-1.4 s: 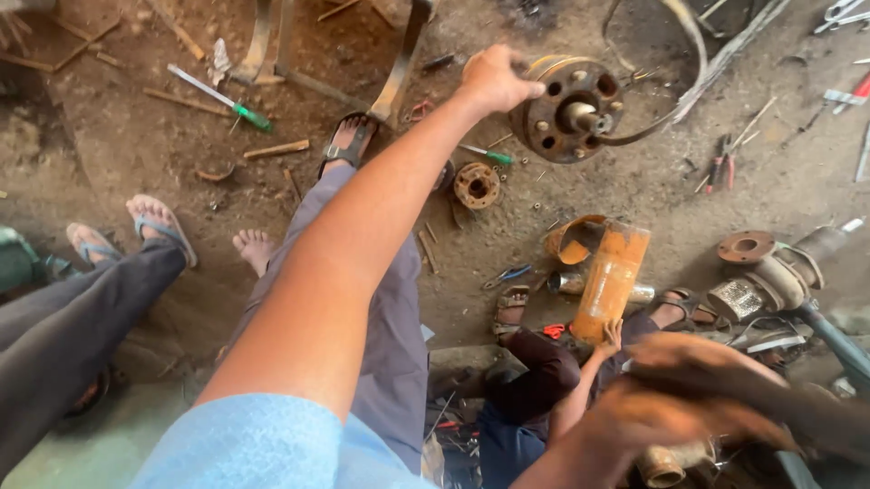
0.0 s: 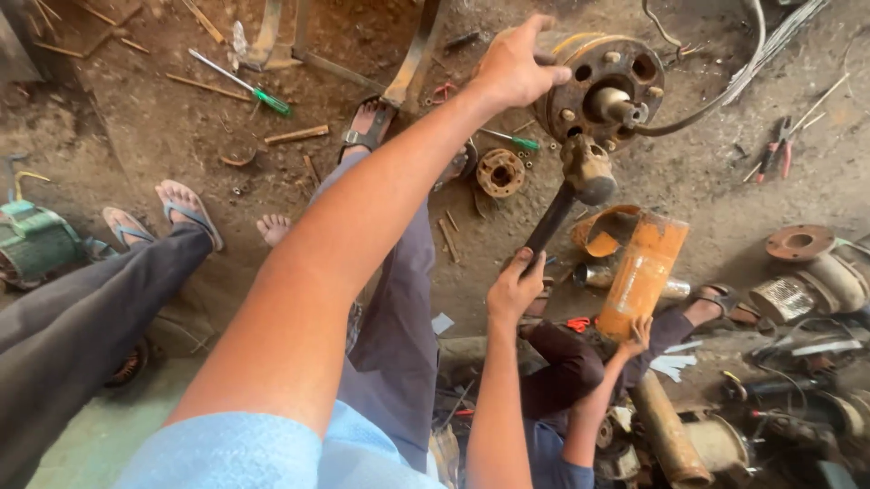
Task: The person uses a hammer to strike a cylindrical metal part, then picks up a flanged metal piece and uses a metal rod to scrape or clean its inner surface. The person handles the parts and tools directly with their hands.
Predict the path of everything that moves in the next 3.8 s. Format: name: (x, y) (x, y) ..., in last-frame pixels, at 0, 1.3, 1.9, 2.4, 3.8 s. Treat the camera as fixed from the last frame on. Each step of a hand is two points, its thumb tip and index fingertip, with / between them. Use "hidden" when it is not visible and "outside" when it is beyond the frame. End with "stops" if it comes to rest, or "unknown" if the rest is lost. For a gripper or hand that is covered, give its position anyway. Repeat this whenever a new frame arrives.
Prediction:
hammer with black handle: (564, 204) (560, 193) (853, 405) (606, 191) (463, 253)
rusty cylindrical pump motor: (602, 90) (580, 73) (583, 76) (583, 80) (553, 97)
left hand: (571, 74)/(554, 13) (573, 71)/(561, 22) (573, 71)/(565, 57) (575, 73)/(557, 51) (540, 69)/(538, 56)
right hand: (526, 249)/(517, 257) (507, 208)/(508, 230) (673, 300)/(662, 303) (540, 220)/(543, 241) (448, 264)/(443, 284)

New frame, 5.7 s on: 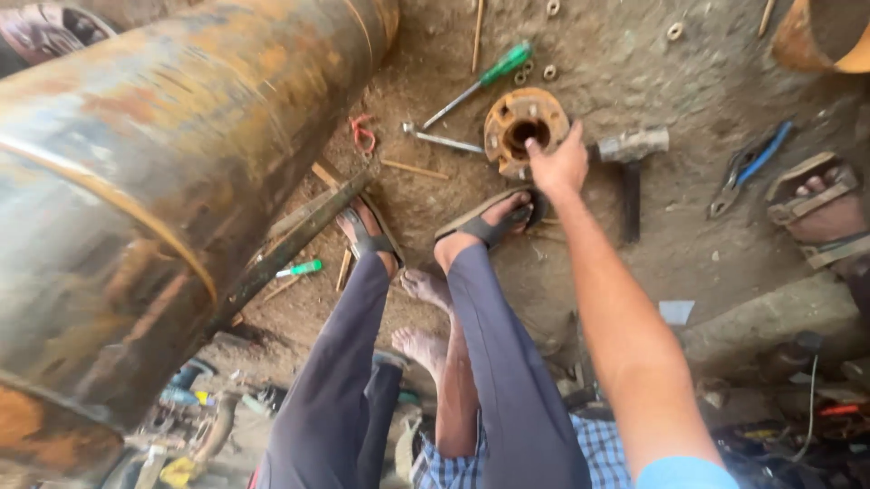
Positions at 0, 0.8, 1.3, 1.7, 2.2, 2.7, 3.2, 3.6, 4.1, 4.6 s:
rusty flanged metal piece: (525, 132) (468, 314) (409, 474) outside outside outside outside outside outside outside
rusty cylindrical pump motor: (170, 190) (172, 127) (161, 152) stops
right hand: (519, 119)/(586, 94) (483, 305)/(500, 300) (445, 457)/(448, 452) outside outside outside/(720, 418) outside (682, 330)/(589, 324) (648, 305)/(615, 290) (756, 348)/(764, 327)

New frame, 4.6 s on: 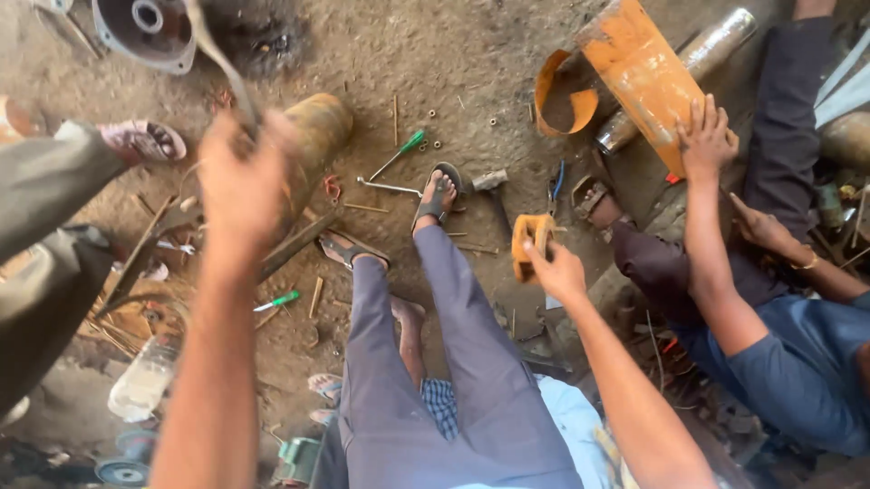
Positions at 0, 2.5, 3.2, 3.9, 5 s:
hammer with black handle: (493, 194) (403, 31) hidden hidden hidden
rusty flanged metal piece: (533, 247) (342, 136) (353, 154) (372, 182) outside
flat grey motor cable: (234, 92) hidden hidden (137, 220) (198, 483)
left hand: (280, 130)/(279, 139) (256, 199)/(266, 178) (181, 243)/(196, 221) (107, 229)/(134, 200) (271, 416)/(275, 378)
right hand: (522, 241)/(537, 242) (392, 1)/(401, 0) (356, 139)/(360, 149) (379, 185)/(384, 181) (395, 479)/(375, 471)

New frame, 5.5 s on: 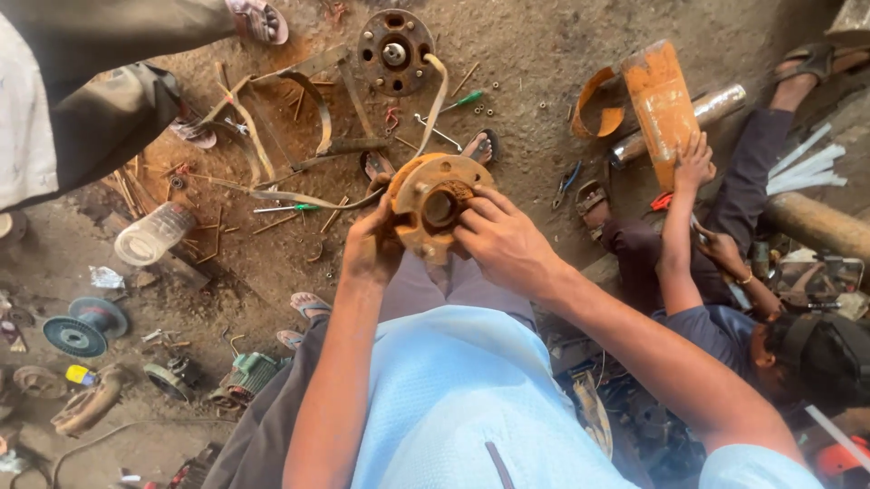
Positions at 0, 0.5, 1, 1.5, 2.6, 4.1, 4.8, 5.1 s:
rusty flanged metal piece: (440, 206) (427, 211) (403, 230) (489, 249) (476, 327) (631, 289) (755, 232) (694, 205)
flat grey motor cable: (356, 204) (346, 200) (336, 179) (277, 158) (308, 209) (488, 149) (580, 140) (581, 189)
left hand: (381, 200)/(390, 181) (370, 191)/(392, 179) (392, 176)/(399, 164) (234, 163)/(275, 151) (290, 200)/(307, 197) (558, 160)/(573, 138) (660, 210)/(692, 175) (637, 247)/(663, 228)
right hand: (474, 246)/(462, 232) (468, 261)/(450, 245) (454, 258)/(443, 220) (536, 243)/(536, 213) (544, 290)/(556, 277) (644, 250)/(631, 236) (784, 186)/(726, 161) (733, 183)/(703, 167)

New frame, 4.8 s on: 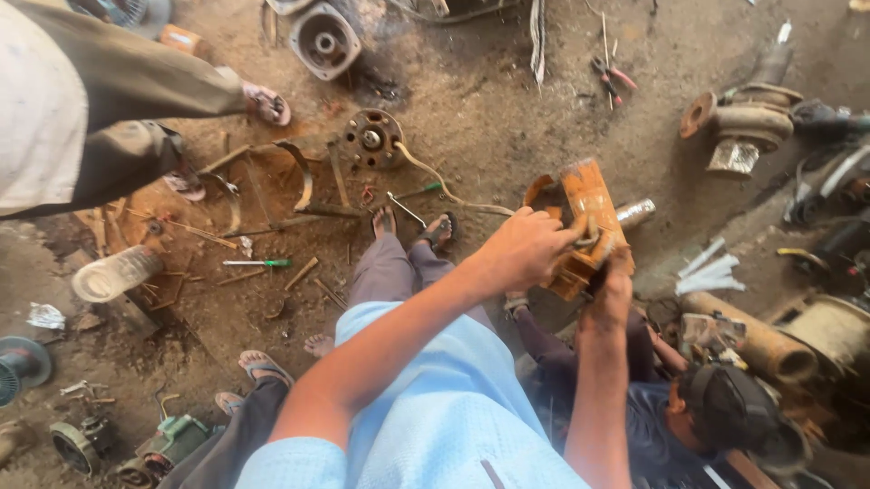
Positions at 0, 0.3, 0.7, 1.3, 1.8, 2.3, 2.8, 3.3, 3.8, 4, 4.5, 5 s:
rusty flanged metal piece: (582, 261) (571, 260) (571, 266) (580, 257) (619, 230) (632, 192) (628, 197) (625, 153) (774, 141) (826, 176) (699, 194) (663, 156)
flat grey motor cable: (496, 211) (502, 250) (517, 228) (510, 221) (545, 206) (579, 216) (573, 243) (563, 243) (640, 212) (691, 207) (653, 207) outside
left hand: (553, 265)/(573, 241) (539, 294)/(556, 280) (459, 228)/(475, 196) (417, 192)/(429, 167) (497, 203)/(498, 193) (566, 204)/(558, 214) (549, 236)/(539, 232) (535, 239)/(528, 233) (561, 220)/(560, 213) (606, 203)/(609, 194) outside outside
right hand: (631, 251)/(601, 236) (607, 252)/(591, 242) (620, 254)/(602, 237) (629, 249)/(622, 236) (652, 207)/(636, 211) (631, 183)/(624, 182) (655, 159)/(637, 171) (650, 102)/(624, 118) (834, 131)/(805, 128) outside/(862, 176) (707, 171)/(695, 171) (701, 144)/(667, 136)

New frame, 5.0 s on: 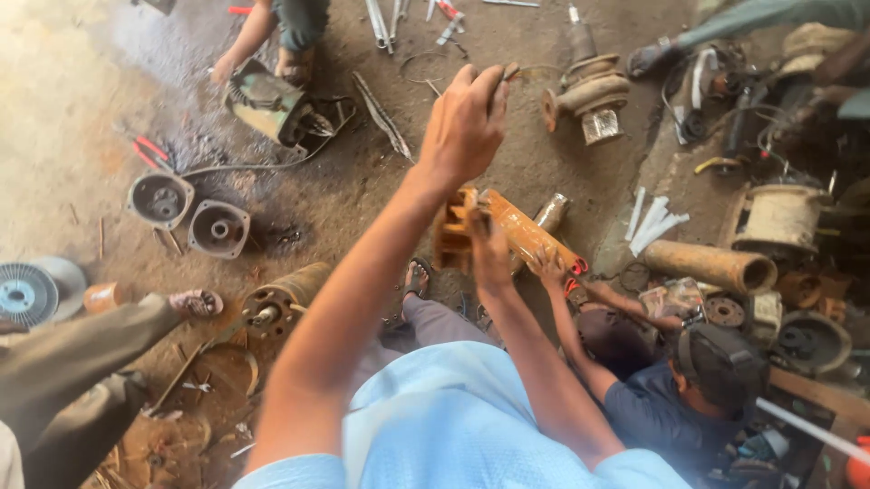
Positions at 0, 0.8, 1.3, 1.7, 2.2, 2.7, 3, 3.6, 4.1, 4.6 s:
rusty flanged metal piece: (459, 231) (438, 244) (435, 250) (460, 271) (448, 275) (444, 287) (454, 284) (435, 289) (429, 290) (422, 293)
flat grey motor cable: (506, 73) (279, 349) (269, 372) (257, 387) (227, 395) (186, 378) (165, 382) (181, 390) (222, 412) (215, 423)
left hand: (506, 89)/(504, 78) (405, 265)/(393, 264) (396, 295)/(375, 302) (378, 311)/(357, 322) (399, 327)/(373, 331) (377, 300)/(357, 306) (383, 312)/(363, 313) (396, 320)/(387, 322) (406, 323)/(385, 325) (390, 330)/(374, 326)
right hand: (474, 214)/(459, 209) (430, 255)/(440, 240) (425, 261)/(439, 245) (497, 235)/(482, 233) (486, 230)/(450, 239) (472, 235)/(441, 246) (476, 239)/(446, 250) (463, 240)/(442, 253) (449, 247)/(430, 255) (439, 254)/(423, 260)

